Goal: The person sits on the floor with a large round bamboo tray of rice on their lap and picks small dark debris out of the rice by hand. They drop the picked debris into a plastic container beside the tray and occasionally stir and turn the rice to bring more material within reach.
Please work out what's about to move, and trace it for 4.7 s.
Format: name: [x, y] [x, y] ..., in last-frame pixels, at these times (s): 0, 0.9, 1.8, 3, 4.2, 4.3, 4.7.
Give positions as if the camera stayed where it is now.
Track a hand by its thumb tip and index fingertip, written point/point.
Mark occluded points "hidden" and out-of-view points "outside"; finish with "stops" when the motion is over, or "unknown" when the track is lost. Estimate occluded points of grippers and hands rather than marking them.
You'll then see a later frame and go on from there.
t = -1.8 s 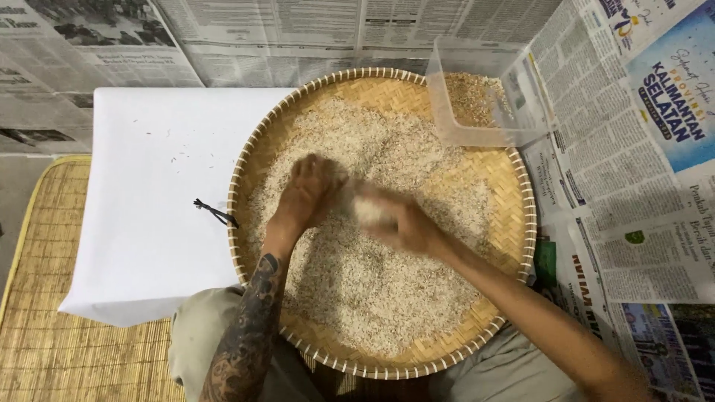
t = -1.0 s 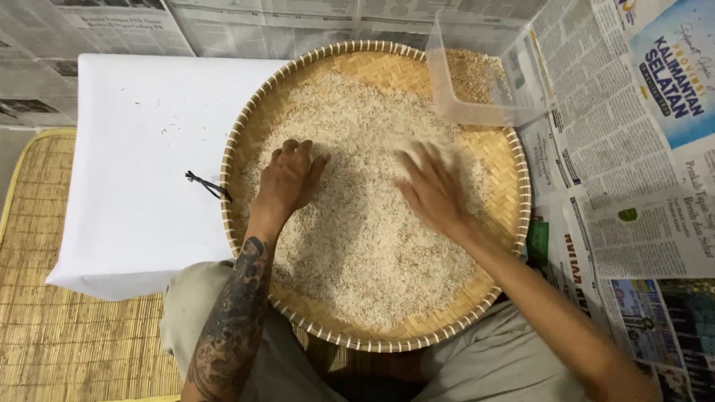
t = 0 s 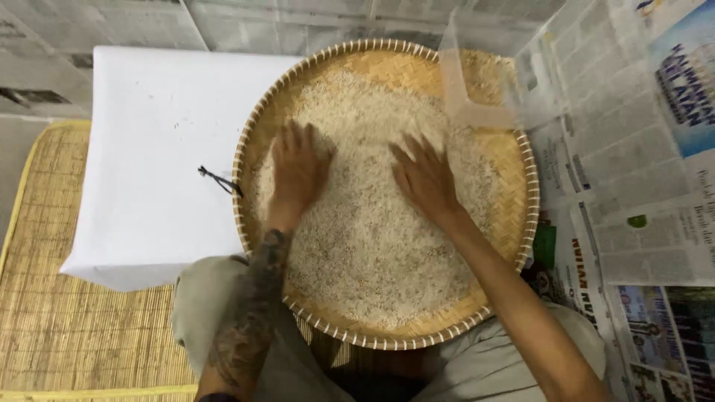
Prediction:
left hand: [336, 144]/[310, 124] [323, 148]/[322, 149] [343, 164]/[345, 155] [326, 161]/[327, 130] [279, 142]/[269, 122] [294, 145]/[289, 128] [369, 169]/[334, 137]
right hand: [394, 164]/[390, 146] [366, 176]/[356, 163] [383, 189]/[369, 172] [308, 257]/[310, 200] [298, 178]/[289, 160] [325, 167]/[313, 149] [399, 200]/[398, 178]

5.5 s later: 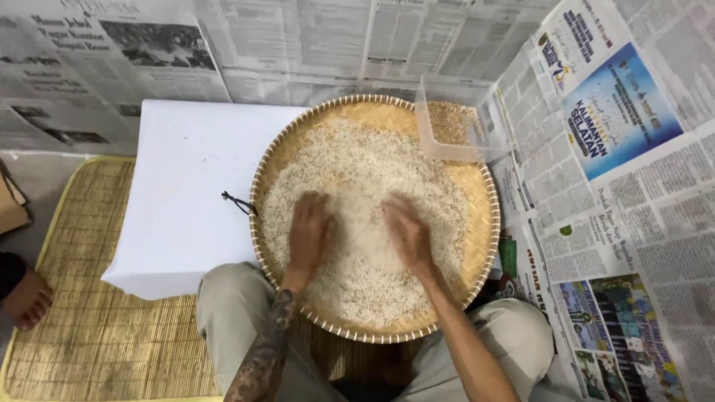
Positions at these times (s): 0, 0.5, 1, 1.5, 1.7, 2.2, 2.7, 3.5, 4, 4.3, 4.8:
left hand: [333, 215]/[329, 194] [373, 177]/[371, 168] [358, 200]/[359, 192] [348, 189]/[361, 186] [334, 206]/[337, 201] [373, 194]/[374, 190] [354, 203]/[351, 202] [357, 168]/[357, 166] [359, 186]/[360, 184] [379, 210]/[382, 208] [380, 218]/[383, 213]
right hand: [385, 216]/[380, 203] [405, 178]/[388, 168] [426, 202]/[416, 196] [410, 187]/[402, 183] [416, 193]/[416, 189] [405, 201]/[401, 195] [400, 184]/[396, 181] [414, 203]/[407, 208] [429, 190]/[395, 189] [400, 195]/[383, 198] [410, 203]/[389, 206]

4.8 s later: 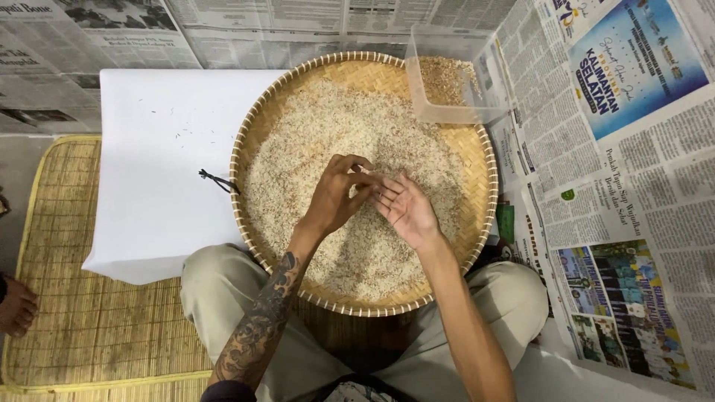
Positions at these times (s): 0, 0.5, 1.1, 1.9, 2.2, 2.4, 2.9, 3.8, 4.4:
left hand: [372, 191]/[376, 186] [354, 202]/[352, 183] [365, 173]/[365, 150] [423, 215]/[426, 207] [321, 172]/[336, 171] [308, 177]/[306, 167] [335, 175]/[346, 164] [347, 183]/[347, 172] [335, 192]/[337, 190]
right hand: [404, 172]/[381, 176] [468, 54]/[475, 37] [417, 171]/[427, 154] [435, 147]/[440, 134] [354, 176]/[344, 160] [361, 192]/[350, 178] [387, 172]/[369, 163] [409, 174]/[406, 170] [384, 191]/[379, 185]

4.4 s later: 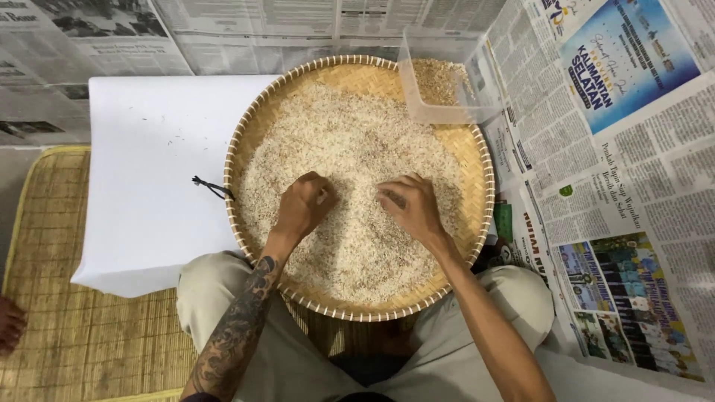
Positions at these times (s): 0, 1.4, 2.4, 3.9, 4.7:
left hand: [332, 197]/[334, 195] [326, 159]/[325, 157] [355, 155]/[357, 153] [351, 162]/[349, 160] [344, 162]/[345, 158]
right hand: [382, 195]/[376, 189] [398, 160]/[393, 154] [367, 159]/[362, 159] [421, 112]/[427, 116] [449, 73]/[450, 49]

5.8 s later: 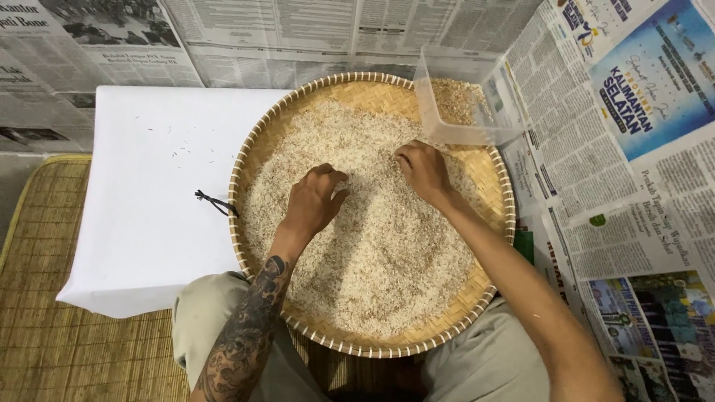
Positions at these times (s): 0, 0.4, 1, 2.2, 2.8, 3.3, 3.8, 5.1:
left hand: [343, 197]/[346, 183] [351, 182]/[357, 169] [385, 194]/[392, 187] [355, 216]/[349, 195] [363, 214]/[370, 196] [394, 237]/[398, 229] [352, 194]/[365, 176] [300, 155]/[286, 140]
right hand: [399, 161]/[396, 159] [394, 164]/[392, 160] [394, 194]/[390, 199] [435, 130]/[439, 131] [403, 213]/[399, 195] [400, 196]/[391, 176] [430, 210]/[427, 189] [363, 322]/[340, 313]

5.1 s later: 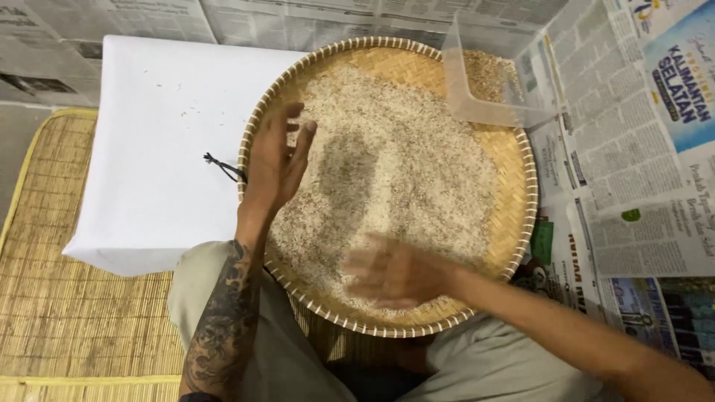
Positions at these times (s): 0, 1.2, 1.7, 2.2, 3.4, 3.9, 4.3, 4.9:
left hand: [316, 119]/[302, 101] [268, 103]/[257, 94] [326, 135]/[311, 125] [386, 150]/[384, 131] [441, 71]/[469, 37] [447, 67]/[479, 36] [441, 66]/[474, 34] [360, 160]/[360, 152]
right hand: [367, 300]/[345, 290] [293, 172]/[283, 152] [385, 155]/[385, 127] [436, 152]/[421, 133] [494, 68]/[464, 58] [496, 63]/[464, 43] [489, 64]/[457, 49] [418, 171]/[408, 169]

